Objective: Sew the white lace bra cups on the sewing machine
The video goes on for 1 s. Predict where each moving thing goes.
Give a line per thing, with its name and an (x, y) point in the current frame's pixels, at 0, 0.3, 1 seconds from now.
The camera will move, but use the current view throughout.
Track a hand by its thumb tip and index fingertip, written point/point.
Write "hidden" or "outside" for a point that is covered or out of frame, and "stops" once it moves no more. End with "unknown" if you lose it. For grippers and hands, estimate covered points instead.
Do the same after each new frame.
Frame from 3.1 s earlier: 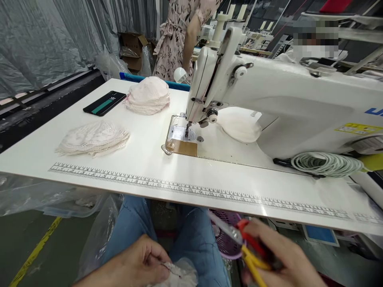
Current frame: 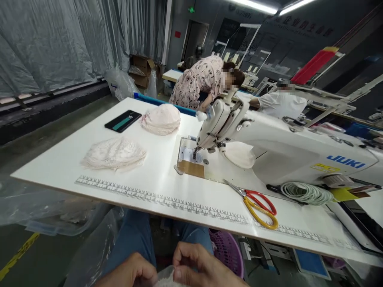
sewn white lace bra cup: (168, 278) (148, 209) (163, 119)
left hand: outside (104, 195)/(136, 197) (160, 103)/(160, 102)
right hand: (174, 277)/(177, 274) (161, 169)/(167, 180) (178, 103)/(180, 103)

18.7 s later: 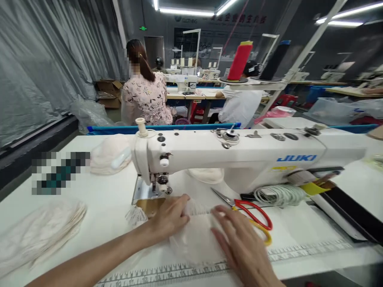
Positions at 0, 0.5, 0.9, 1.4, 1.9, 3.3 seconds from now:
white lace cup piece: (136, 222) (136, 239) (142, 243) (137, 244) (138, 244) (141, 229)
white lace cup piece: (199, 233) (196, 188) (200, 193) stops
left hand: (186, 215)/(191, 202) (108, 259)/(123, 244) (133, 216)/(144, 216) (140, 212)/(149, 211) (146, 206)/(148, 214) (148, 196)/(147, 200)
right hand: (214, 228)/(209, 214) (199, 199)/(197, 192) (141, 235)/(154, 219) (150, 227)/(149, 208) (152, 226)/(153, 219) (160, 214)/(159, 219)

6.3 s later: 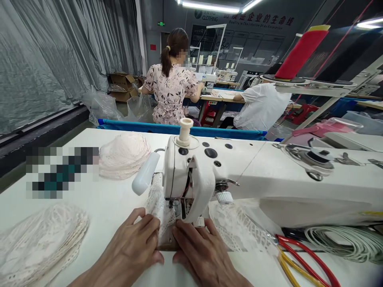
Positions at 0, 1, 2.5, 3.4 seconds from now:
white lace cup piece: (163, 215) (166, 241) (166, 248) (165, 243)
left hand: (172, 241)/(158, 243) (165, 250)/(161, 245) (165, 236)/(170, 238) (153, 239)/(161, 250)
right hand: (176, 255)/(174, 233) (169, 272)/(174, 250) outside/(173, 243) (177, 243)/(169, 246)

